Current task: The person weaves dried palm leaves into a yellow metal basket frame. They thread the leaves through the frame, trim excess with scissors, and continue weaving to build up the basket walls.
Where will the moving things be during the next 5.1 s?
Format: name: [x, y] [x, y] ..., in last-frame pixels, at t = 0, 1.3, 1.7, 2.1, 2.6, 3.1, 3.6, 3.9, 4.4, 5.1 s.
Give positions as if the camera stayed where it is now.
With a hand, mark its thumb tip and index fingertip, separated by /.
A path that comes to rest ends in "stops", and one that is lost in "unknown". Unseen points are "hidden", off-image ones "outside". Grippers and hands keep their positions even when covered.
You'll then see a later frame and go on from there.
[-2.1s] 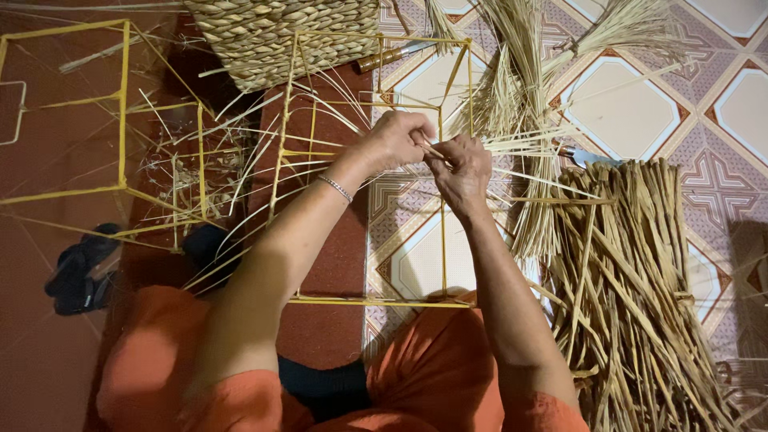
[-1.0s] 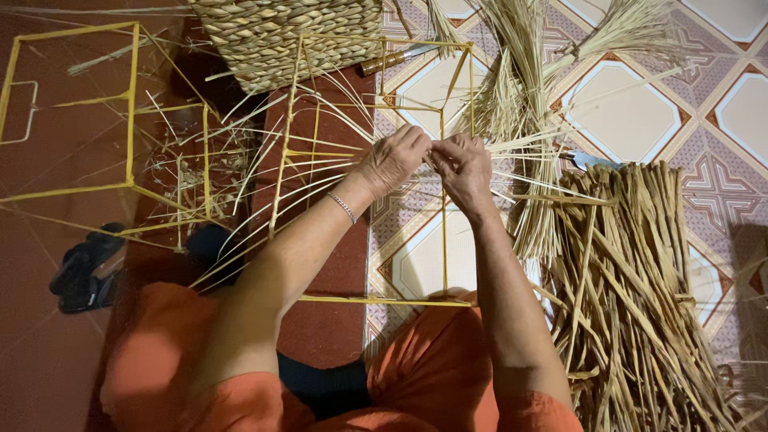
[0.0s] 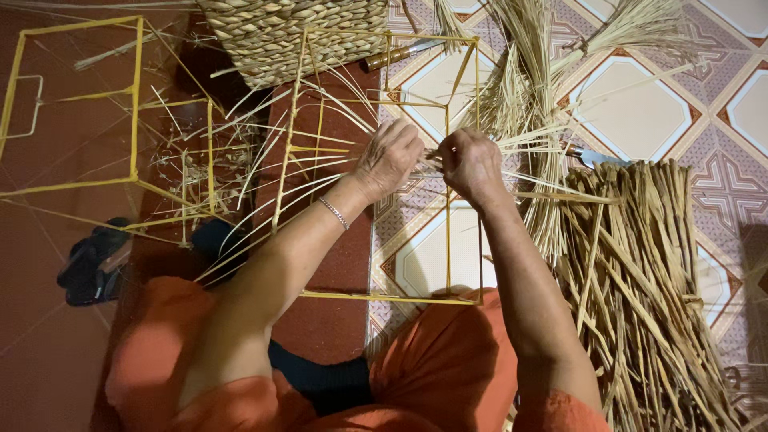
yellow wire frame with pale strips attached: [383, 166] [381, 166] [380, 165] [381, 161] [387, 148] [372, 150] [382, 165] [377, 162] [378, 164] [386, 170]
roll of tape: hidden hidden hidden hidden hidden [556, 350] [539, 366] [540, 358] [585, 380] outside
long dried leaf strip: [528, 194] [524, 195] [521, 196] [520, 192] [525, 178] [474, 158] [510, 186] [504, 181] [475, 177] [451, 174]
left hand: [413, 146]/[411, 152] [406, 154]/[414, 146] [404, 149]/[411, 147] [409, 150]/[410, 147] [410, 138]/[424, 133] [383, 138]/[394, 139] [412, 160]/[411, 148] stops
right hand: [448, 146]/[449, 147] [434, 150]/[444, 150] [444, 155]/[442, 156] [446, 162]/[441, 158] [531, 219]/[533, 208] [537, 368]/[542, 361] [508, 383]/[517, 366] [512, 378]/[522, 368] [558, 400]/[563, 405] outside

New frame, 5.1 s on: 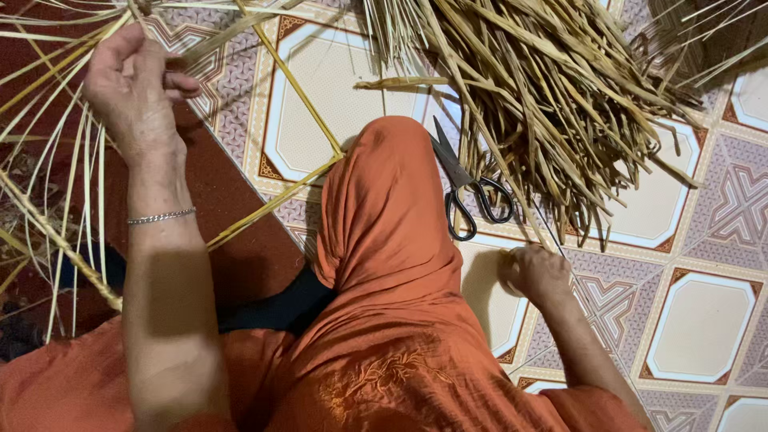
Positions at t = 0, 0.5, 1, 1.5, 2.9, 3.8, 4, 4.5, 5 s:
yellow wire frame with pale strips attached: [132, 84] [128, 88] [100, 95] [79, 99] [83, 95] [48, 93] [48, 93] [58, 86] [56, 91]
black scissors: [463, 186] [446, 200] [299, 282] [30, 170] outside [394, 188] [443, 188] [257, 341] [257, 341]
roll of tape: [509, 274] [495, 291] stops
long dried leaf strip: [234, 30] [325, 3] [326, 12] [331, 5] outside [368, 52] [399, 63] [404, 82] [404, 82]
left hand: [157, 38]/[148, 25] [167, 43]/[175, 45] [163, 40]/[160, 33] [152, 36]/[159, 32] [159, 35]/[168, 37] [283, 102]/[281, 97] [368, 188]/[369, 167] [163, 28]/[138, 12] [138, 3]/[144, 16]
right hand: [510, 262]/[522, 263] [467, 223]/[481, 203] [464, 201]/[445, 163] [274, 43]/[259, 90] [221, 40]/[240, 98] [463, 154]/[484, 111] [476, 185]/[496, 145] [427, 92]/[434, 86] [186, 7]/outside

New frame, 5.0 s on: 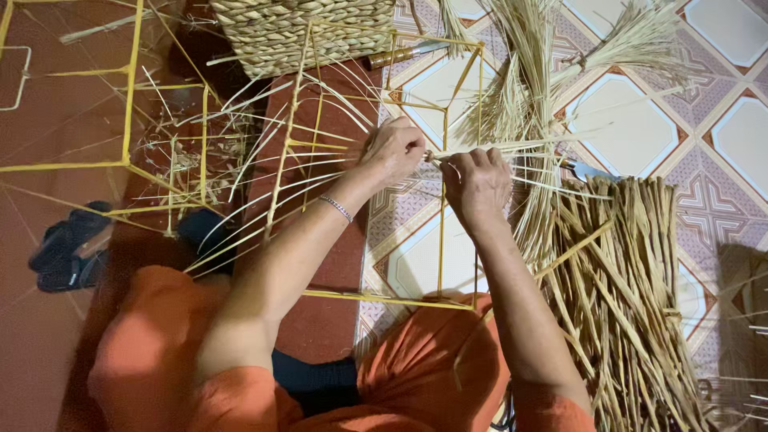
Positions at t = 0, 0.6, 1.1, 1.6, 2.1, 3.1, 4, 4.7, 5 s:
yellow wire frame with pale strips attached: [379, 166] [383, 163] [383, 161] [379, 167] [347, 179] outside outside [582, 119] [582, 119]
left hand: [421, 145]/[417, 151] [428, 143]/[417, 145] [428, 148]/[419, 140] [434, 142]/[422, 135] [253, 162]/[253, 164] [176, 162]/[176, 163] [211, 163]/[202, 174] unknown
right hand: [445, 163]/[452, 162] [437, 164]/[444, 170] [440, 168]/[443, 180] [435, 172]/[444, 177] [463, 279]/[460, 268] [745, 243]/[712, 240] outside outside [571, 283]/[571, 272]

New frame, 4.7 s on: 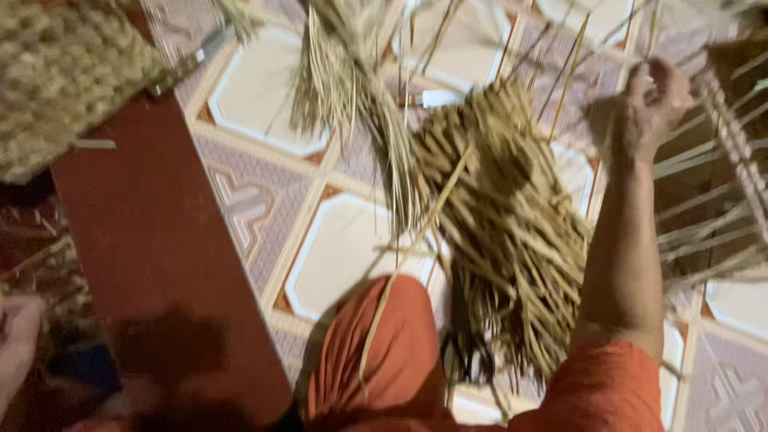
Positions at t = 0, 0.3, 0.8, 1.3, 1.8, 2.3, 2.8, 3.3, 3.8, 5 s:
long dried leaf strip: [410, 246] [410, 246] [352, 237] [168, 277] [188, 289] [229, 246] [215, 262] [195, 287] [192, 289] [175, 279]
right hand: [637, 70]/[648, 60] [458, 222]/[458, 208] [360, 207]/[356, 198] [211, 279]/[215, 277] [223, 212]/[221, 212] [361, 135]/[358, 126] [259, 213]/[260, 212] [229, 261]/[225, 244] [226, 265]/[223, 236] [241, 254]/[249, 237]

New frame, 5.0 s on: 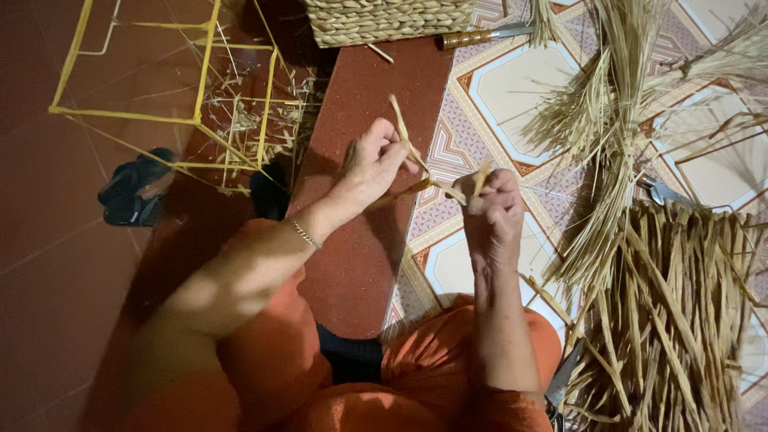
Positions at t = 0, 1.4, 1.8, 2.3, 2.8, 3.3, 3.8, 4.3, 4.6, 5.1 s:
long dried leaf strip: [426, 182] [459, 232] [455, 236] [460, 235] [454, 231] [452, 223] [430, 211] [400, 187] [403, 161] [415, 163]
thin dried leaf strip: hidden hidden hidden hidden hidden hidden [441, 220] [423, 265] stops
left hand: [407, 145]/[408, 148] [464, 235]/[471, 236] [435, 252]/[437, 260] [397, 257]/[404, 265] [345, 262]/[348, 269] [338, 261]/[336, 269] [312, 233]/[314, 239] [361, 187]/[364, 187] [353, 137]/[362, 134] [420, 181]/[420, 171]
right hand: [471, 200]/[488, 191] [508, 168]/[488, 178] [565, 165]/[541, 173] [613, 176]/[594, 175] [617, 180]/[596, 180] [598, 179]/[575, 180] [606, 207]/[582, 190] [463, 185]/[499, 147] [411, 204]/[418, 183] [421, 195]/[421, 194]

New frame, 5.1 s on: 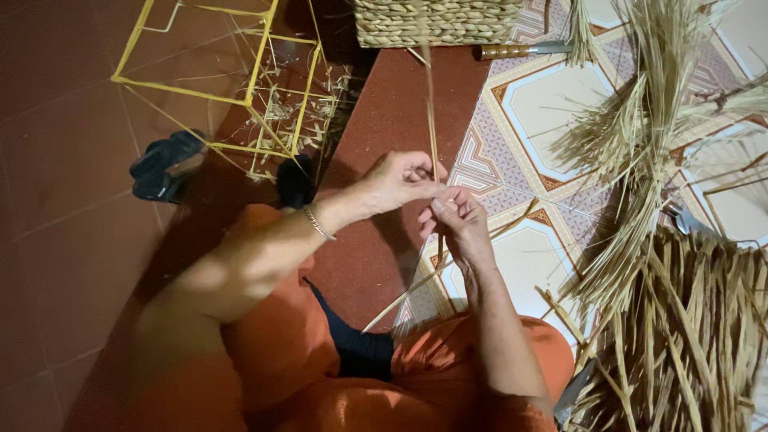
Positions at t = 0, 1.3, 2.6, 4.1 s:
bare yellow wire frame: [222, 72] [222, 72] [209, 57] [234, 73]
long dried leaf strip: [436, 168] [413, 154] [479, 182] [456, 118]
left hand: [439, 187]/[440, 177] [368, 81]/[374, 83] [232, 46]/[235, 57] [18, 100]/[61, 113]
right hand: [438, 201]/[438, 200] [465, 226]/[462, 210] [486, 190]/[482, 194] [437, 138]/[442, 138]

